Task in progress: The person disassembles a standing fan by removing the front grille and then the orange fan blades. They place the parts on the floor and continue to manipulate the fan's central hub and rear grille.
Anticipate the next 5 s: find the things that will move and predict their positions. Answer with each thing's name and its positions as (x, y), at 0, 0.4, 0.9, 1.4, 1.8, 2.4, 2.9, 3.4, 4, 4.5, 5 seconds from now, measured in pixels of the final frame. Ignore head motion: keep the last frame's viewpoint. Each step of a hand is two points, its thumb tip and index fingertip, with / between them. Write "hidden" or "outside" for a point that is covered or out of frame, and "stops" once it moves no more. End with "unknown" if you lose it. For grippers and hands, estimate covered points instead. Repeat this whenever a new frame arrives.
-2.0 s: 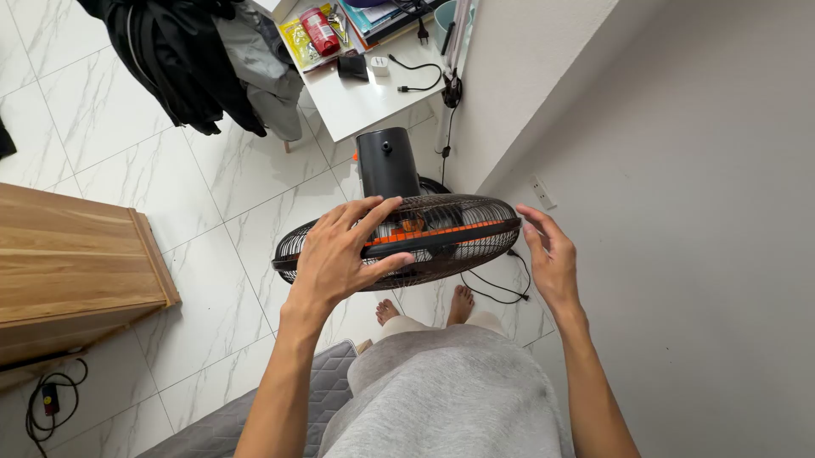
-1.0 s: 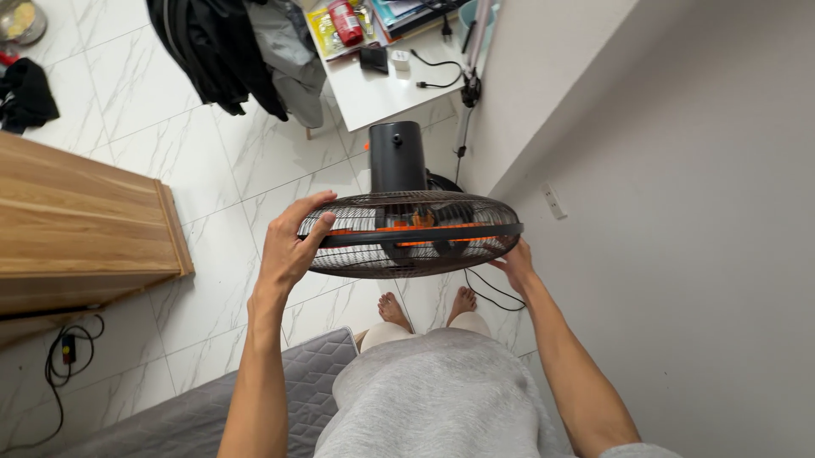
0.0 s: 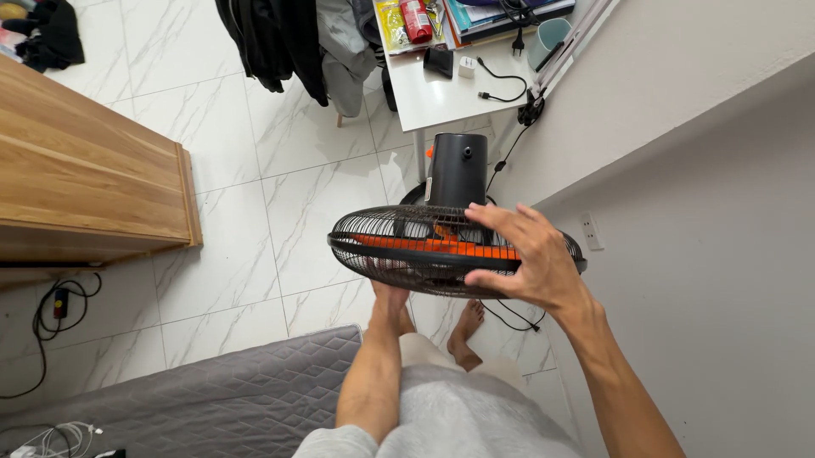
black wire front fan grille: (451, 270) (441, 285) (439, 294) (430, 283) (438, 282) (438, 286) (415, 316) (332, 327) (231, 350) (264, 351) (379, 352)
left hand: (374, 251)/(391, 241) (398, 250)/(414, 242) (406, 259)/(422, 253) (399, 269)/(415, 265) (398, 270)/(414, 266) (395, 272)/(411, 269) (381, 274)/(398, 271) (272, 263)/(292, 255) (69, 342)/(97, 313) (100, 353)/(118, 334) (268, 364)/(281, 341)
right hand: (463, 284)/(471, 213) (451, 281)/(465, 210) (448, 284)/(462, 207) (454, 270)/(467, 194) (457, 269)/(469, 196) (465, 266)/(488, 247) (446, 326)/(471, 305) (422, 368)/(441, 337) (399, 292)/(391, 280) (394, 312)/(382, 282) (487, 352)/(477, 307)

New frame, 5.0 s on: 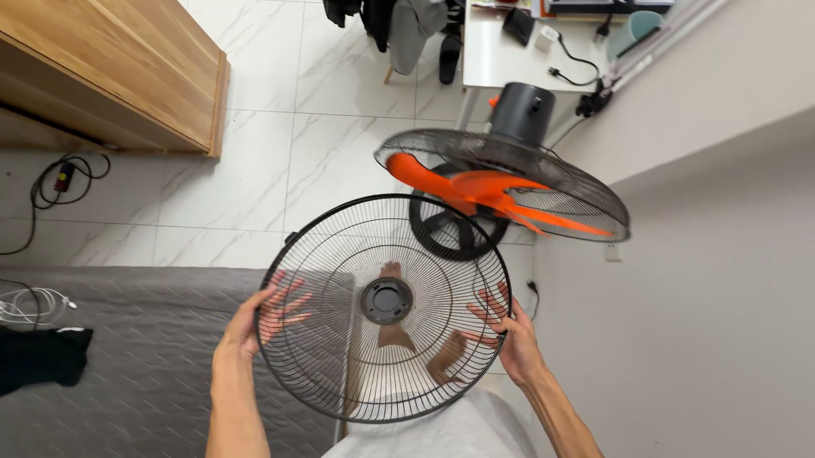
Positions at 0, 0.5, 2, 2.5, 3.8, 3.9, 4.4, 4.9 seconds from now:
black wire front fan grille: (386, 304) (431, 309) (338, 202) (351, 210) (334, 227) (332, 224) (346, 226) (346, 226)
left hand: (273, 286)/(288, 271) (351, 354)/(338, 315) (314, 239)/(275, 239) (326, 240)/(290, 239) (344, 254)/(348, 258) (342, 256)/(347, 261) (330, 213)/(334, 205) (546, 236)/(541, 149)
right hand: (496, 328)/(493, 286) (551, 297)/(573, 275) (510, 219)/(495, 220) (481, 217)/(505, 218) (477, 210)/(488, 209) (476, 209)/(485, 208) (485, 218)/(488, 212) (527, 242)/(515, 238)

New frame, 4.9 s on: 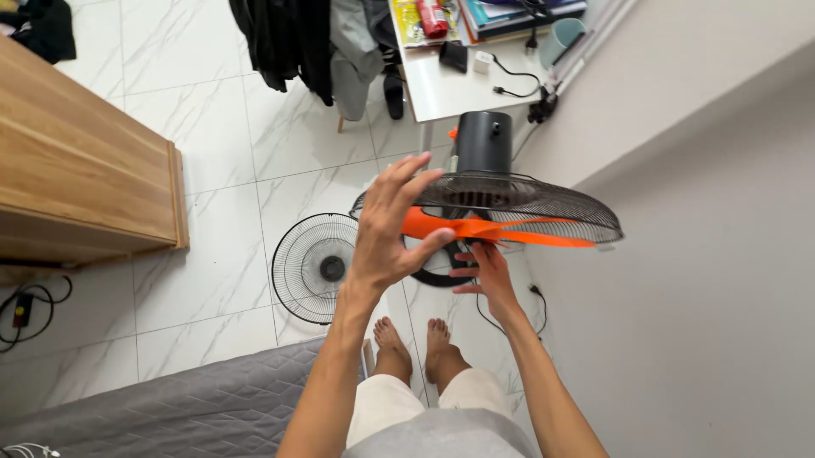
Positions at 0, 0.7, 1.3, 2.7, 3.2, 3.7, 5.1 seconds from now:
left hand: (455, 232)/(435, 172) (526, 225)/(512, 178) (527, 227)/(513, 191) (472, 226)/(470, 221) (475, 228)/(474, 219) (464, 225)/(464, 215) (466, 223)/(474, 210)

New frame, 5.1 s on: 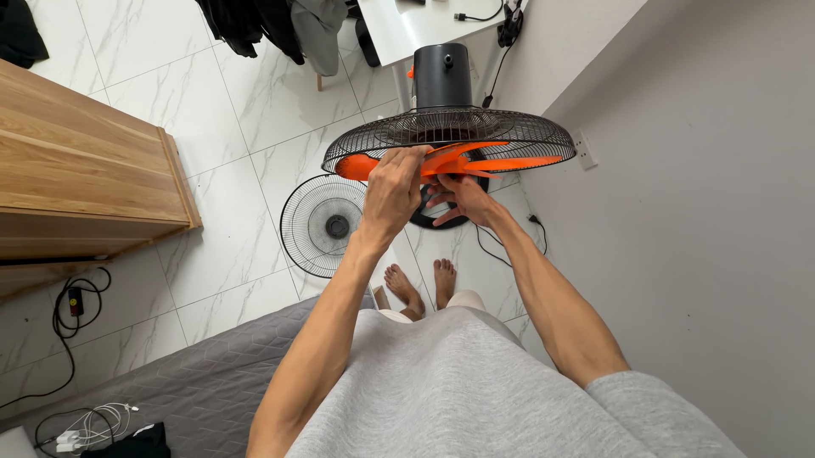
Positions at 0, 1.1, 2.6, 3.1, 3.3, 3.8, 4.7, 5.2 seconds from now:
orange fan blades: (447, 163) (446, 160) (457, 153) (452, 158) (452, 159) (454, 154) (461, 147) (470, 153)
left hand: (419, 161)/(426, 146) (417, 163)/(422, 145) (444, 157)/(453, 139) (378, 168)/(379, 156) (364, 171)/(367, 162) (375, 170)/(379, 161) (432, 157)/(436, 142) (459, 155)/(459, 144)
right hand: (439, 170)/(428, 179) (425, 170)/(443, 175) (460, 158)/(437, 153) (461, 166)/(433, 178) (455, 158)/(445, 174) (461, 153)/(448, 165) (452, 169)/(435, 173) (456, 175)/(422, 180)

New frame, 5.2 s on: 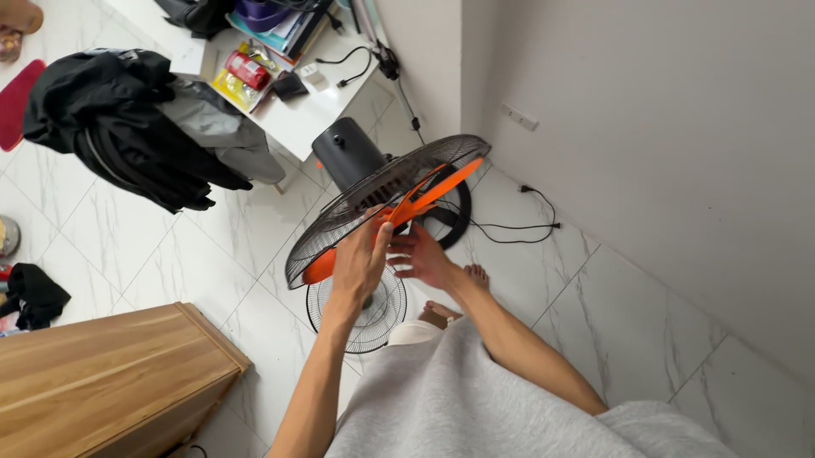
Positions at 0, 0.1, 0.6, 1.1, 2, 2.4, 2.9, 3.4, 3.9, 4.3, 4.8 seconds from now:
orange fan blades: (395, 218) (398, 221) (420, 227) (424, 226) (418, 233) (405, 232) (392, 218) (384, 212) (375, 213) stops
black blade retaining knob: (402, 229) (404, 232) (419, 240) hidden hidden (412, 243) (402, 233) (401, 222) stops
left hand: (388, 224)/(387, 211) (396, 228)/(391, 211) (419, 250)/(400, 220) (408, 254)/(405, 245) (390, 260)/(398, 245) (388, 253)/(389, 245) (381, 232)/(377, 217) (375, 227)/(362, 207) (367, 225)/(362, 216) stops
right hand: (413, 221)/(388, 241) (413, 224)/(390, 245) (435, 219)/(403, 223) (427, 228)/(415, 226) (416, 233)/(412, 237) (414, 236)/(414, 236) (411, 223)/(408, 221) (410, 216)/(409, 216) (409, 214)/(401, 217) (417, 208)/(407, 216) (412, 212)/(405, 215)

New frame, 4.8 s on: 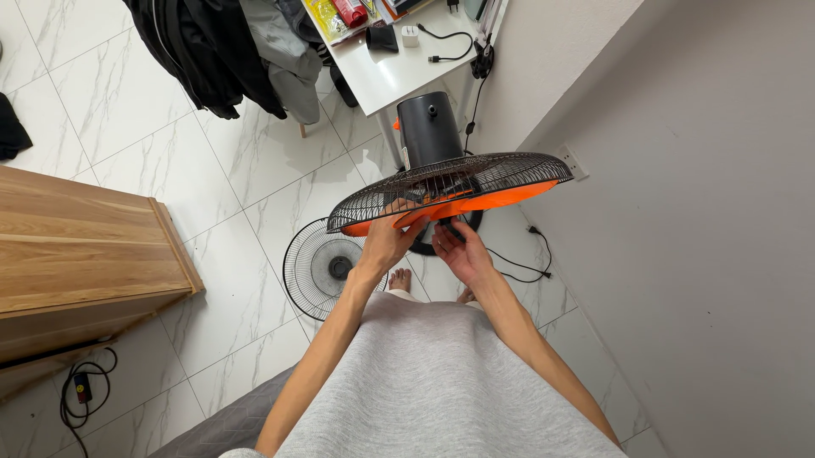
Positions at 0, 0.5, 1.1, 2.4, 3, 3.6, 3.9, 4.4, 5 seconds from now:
right hand: (458, 222)/(450, 221) (460, 216)/(446, 223) (462, 223)/(445, 230) (459, 218)/(438, 225) (454, 222)/(443, 221) (459, 223)/(450, 226) (462, 224)/(452, 229) (455, 222)/(436, 230) (458, 224)/(444, 231)

